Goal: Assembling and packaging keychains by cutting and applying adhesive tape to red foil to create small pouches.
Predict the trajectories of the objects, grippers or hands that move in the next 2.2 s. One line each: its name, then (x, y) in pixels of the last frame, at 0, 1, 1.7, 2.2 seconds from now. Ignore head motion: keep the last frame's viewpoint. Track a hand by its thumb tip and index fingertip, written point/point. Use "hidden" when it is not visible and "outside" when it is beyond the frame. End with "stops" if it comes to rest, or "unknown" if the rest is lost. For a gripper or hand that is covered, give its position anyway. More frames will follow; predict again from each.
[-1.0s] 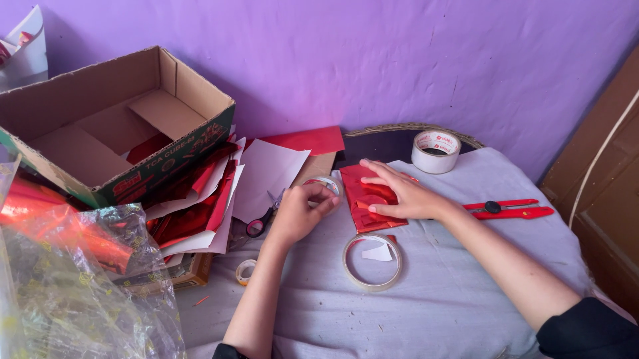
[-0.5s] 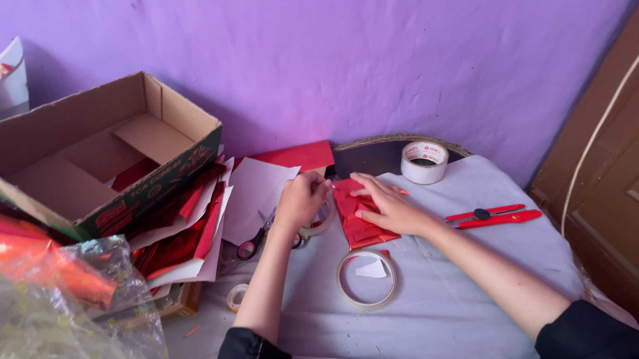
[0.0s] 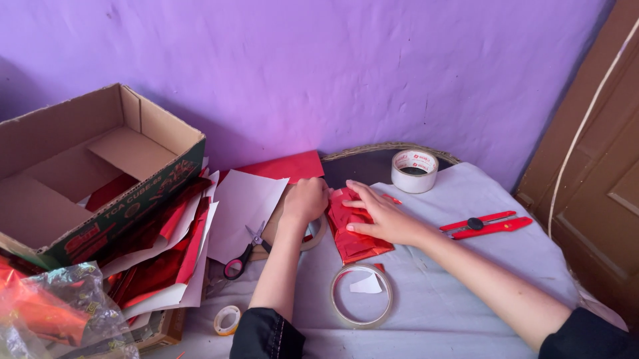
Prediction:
left hand: (329, 190)/(327, 194) (333, 192)/(319, 185) (331, 208)/(340, 198) (335, 171)/(336, 169)

